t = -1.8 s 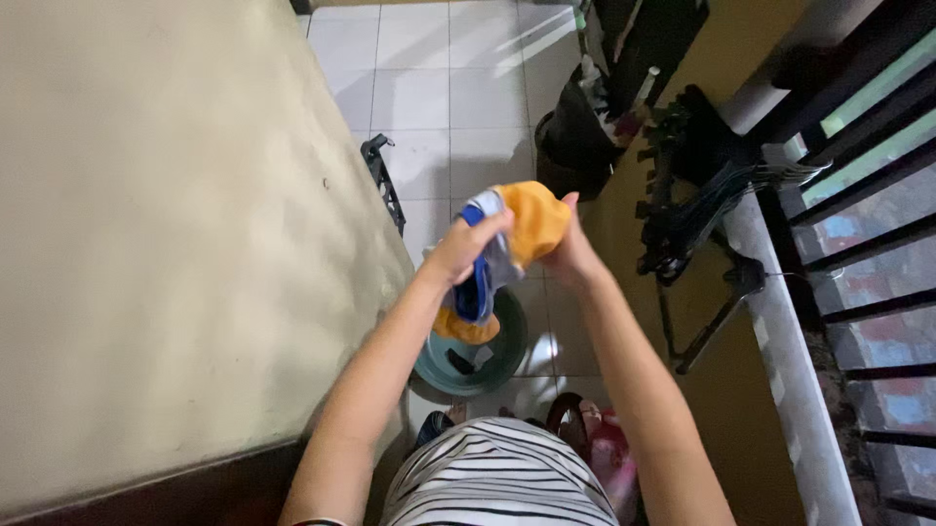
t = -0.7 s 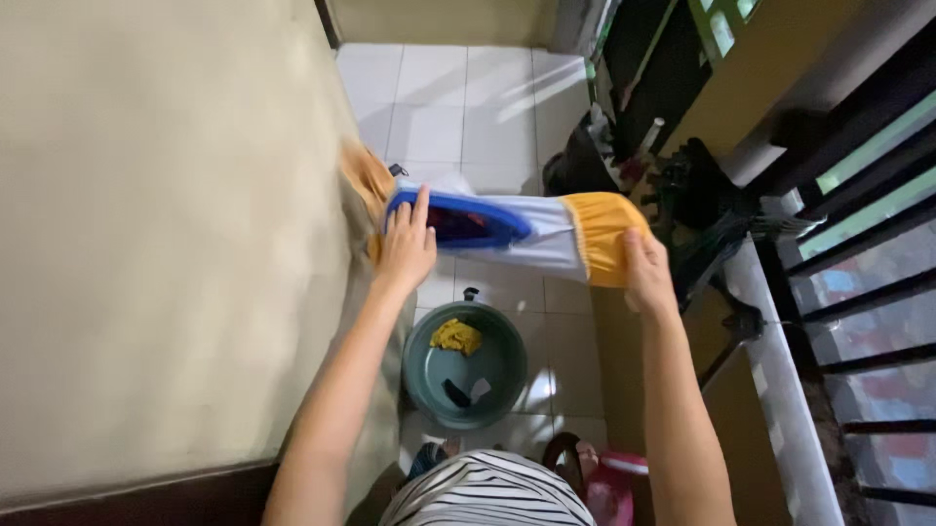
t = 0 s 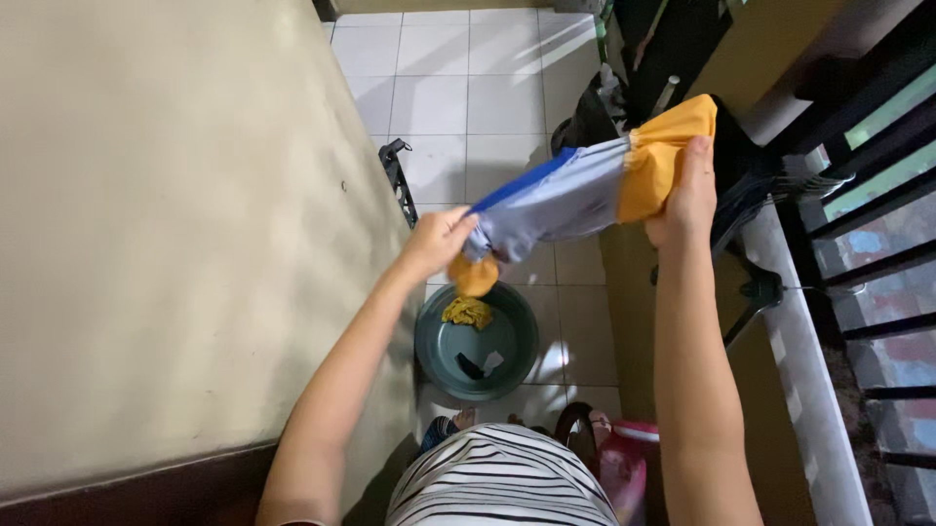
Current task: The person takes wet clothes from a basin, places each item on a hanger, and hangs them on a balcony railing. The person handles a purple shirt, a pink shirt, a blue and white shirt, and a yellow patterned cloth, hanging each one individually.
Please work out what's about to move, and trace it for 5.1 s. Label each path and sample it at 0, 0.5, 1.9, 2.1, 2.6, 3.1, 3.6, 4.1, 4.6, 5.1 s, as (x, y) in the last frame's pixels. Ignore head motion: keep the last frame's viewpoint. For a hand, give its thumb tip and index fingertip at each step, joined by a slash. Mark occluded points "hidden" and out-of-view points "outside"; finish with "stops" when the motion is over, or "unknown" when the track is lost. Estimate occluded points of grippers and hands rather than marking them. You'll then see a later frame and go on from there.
grey shirt with blue collar and yellow sleeves: (563, 202) (491, 244) (543, 230) (535, 226) (439, 258) (493, 262) (499, 267) (500, 253) (454, 222) (464, 243)
left hand: (476, 220)/(480, 216) (470, 166)/(499, 160) (439, 220)/(453, 204) (458, 215)/(472, 205) (483, 223)/(487, 221) (505, 261)/(492, 269) (504, 260)/(503, 242) (474, 229)/(469, 203) (507, 219)/(512, 199) (506, 238)/(505, 236)
right hand: (706, 139)/(687, 117) (578, 225)/(588, 217) (659, 174)/(636, 171) (630, 176)/(610, 163) (496, 309)/(506, 294) (504, 260)/(494, 259) (502, 268)/(502, 261) (528, 265)/(522, 248) (507, 244)/(525, 180) (500, 258)/(504, 218)

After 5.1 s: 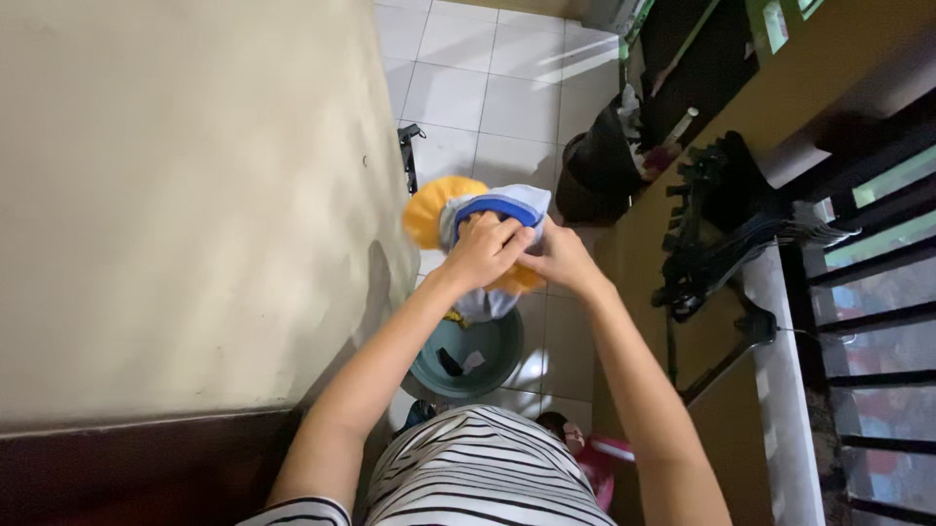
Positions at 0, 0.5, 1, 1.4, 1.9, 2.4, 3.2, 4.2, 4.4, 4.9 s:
grey shirt with blue collar and yellow sleeves: (483, 234) (523, 256) (555, 272) (590, 261) (586, 266) (574, 261) (521, 211) (543, 257) (547, 256) (509, 245)
black clip hanger: hidden hidden hidden hidden (798, 223) (830, 207) (720, 194) (639, 126) (641, 134) (590, 139)
left hand: (528, 233)/(525, 231) (456, 202)/(453, 183) (583, 203)/(582, 201) (610, 204)/(610, 194) (600, 208)/(596, 205) (600, 200)/(595, 212) (533, 110)/(540, 141) (581, 139)/(579, 109) (584, 153)/(575, 134) (548, 160)/(549, 147)
right hand: (516, 253)/(524, 214) (616, 234)/(607, 218) (713, 245)/(707, 241) (718, 229)/(758, 235) (760, 244)/(764, 237) (803, 271)/(792, 264) (736, 265)/(727, 259) (662, 219)/(668, 224) (580, 245)/(578, 221) (542, 207)/(560, 176)

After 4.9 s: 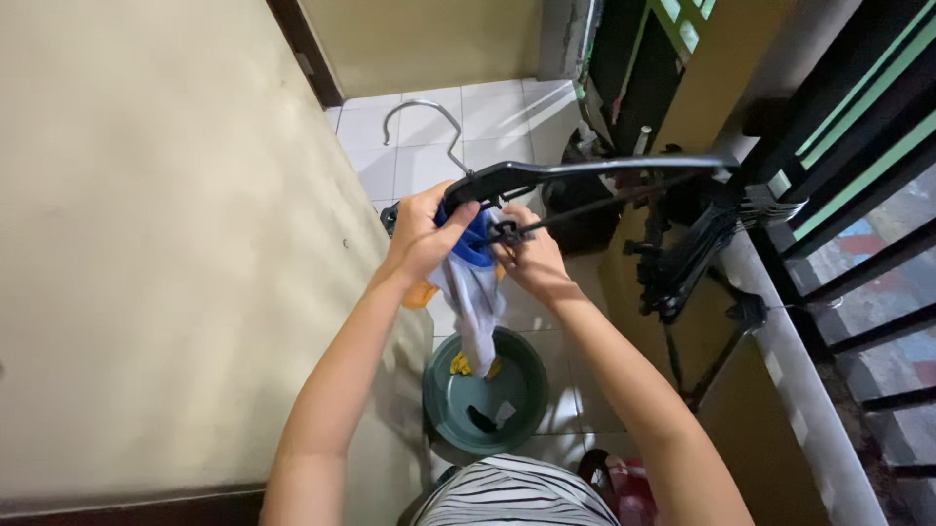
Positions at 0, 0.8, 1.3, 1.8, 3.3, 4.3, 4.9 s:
grey shirt with blue collar and yellow sleeves: (468, 285) (479, 313) (480, 294) (491, 305) (761, 479) outside hidden
black clip hanger: (505, 183) (498, 206) (463, 228) (472, 248) (915, 413) hidden hidden
left hand: (473, 206)/(475, 196) (477, 228)/(478, 216) (432, 238)/(427, 228) (454, 259)/(448, 248) (817, 383)/(823, 358) unknown
right hand: (497, 247)/(507, 217) (489, 267)/(481, 259) (598, 235)/(592, 231) (565, 263)/(571, 238) outside unknown

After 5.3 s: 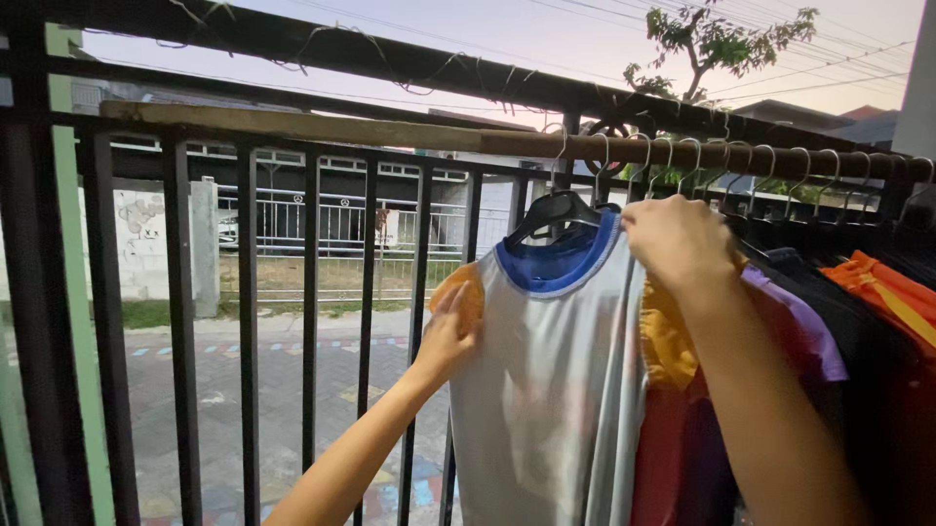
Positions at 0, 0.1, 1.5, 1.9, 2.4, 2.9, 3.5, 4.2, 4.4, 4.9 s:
grey shirt with blue collar and yellow sleeves: (548, 373) (547, 373) (518, 354) (518, 354) hidden hidden hidden hidden hidden hidden
black clip hanger: (557, 212) (556, 215) (518, 212) hidden hidden hidden hidden hidden hidden hidden
left hand: (476, 327)/(466, 282) (478, 330)/(466, 292) (222, 361)/(196, 301) (6, 481)/outside outside unknown
right hand: (631, 222)/(635, 234) (625, 231)/(629, 236) (287, 333)/(293, 270) (102, 434)/(103, 357) outside outside outside unknown

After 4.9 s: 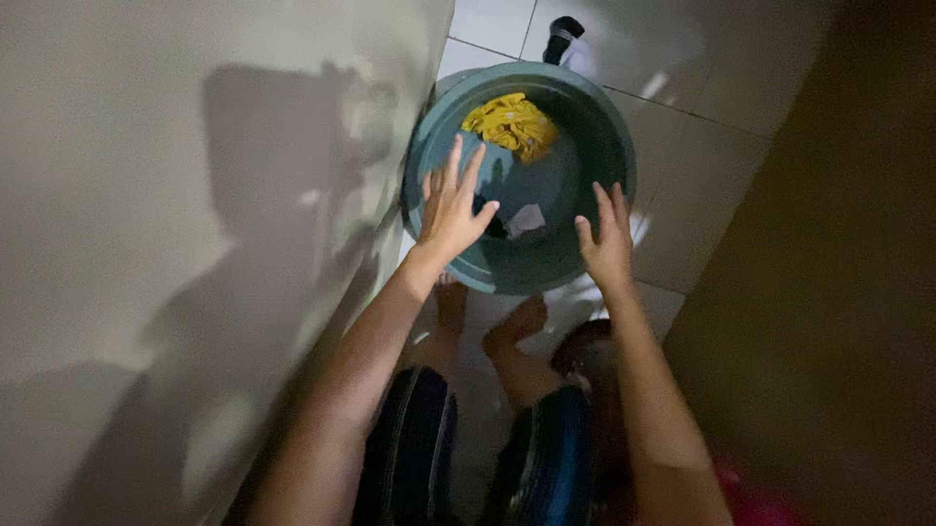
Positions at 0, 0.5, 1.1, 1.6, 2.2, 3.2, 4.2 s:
yellow patterned cloth: (510, 127) (510, 127) (519, 130) (511, 139) (494, 128) (543, 264) hidden
black and white sock: (566, 42) (566, 42) (566, 42) (549, 48) (552, 234) (719, 178) hidden
black and white sock: (512, 224) (512, 224) (512, 224) (512, 224) (512, 224) (621, 260) outside
left hand: (495, 206)/(480, 145) (490, 201)/(478, 150) (504, 146)/(491, 119) (496, 156)/(481, 130) (484, 147)/(462, 128) (523, 241)/(509, 216) outside
right hand: (576, 215)/(599, 181) (538, 179)/(555, 146) (550, 74)/(546, 72) (556, 108)/(562, 114) (520, 273)/(522, 253) (580, 272)/(588, 237) outside

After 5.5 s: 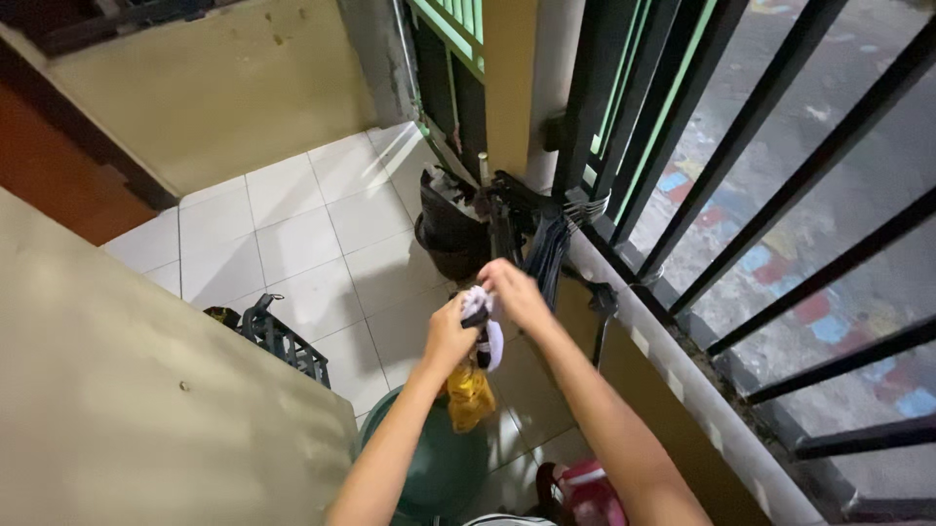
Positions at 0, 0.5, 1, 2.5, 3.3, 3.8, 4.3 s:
black clip hanger: hidden (522, 224) (572, 199) outside hidden hidden hidden
yellow patterned cloth: (468, 394) (492, 354) (494, 350) (722, 422) outside outside outside
black and white sock: (480, 310) (488, 276) (503, 254) outside hidden hidden hidden
black and white sock: (487, 343) (504, 299) (514, 280) (882, 426) hidden hidden hidden
left hand: (483, 320)/(473, 288) (499, 281)/(476, 269) (514, 259)/(490, 242) outside unknown
right hand: (491, 271)/(486, 280) (529, 249)/(543, 234) (566, 233)/(580, 211) unknown

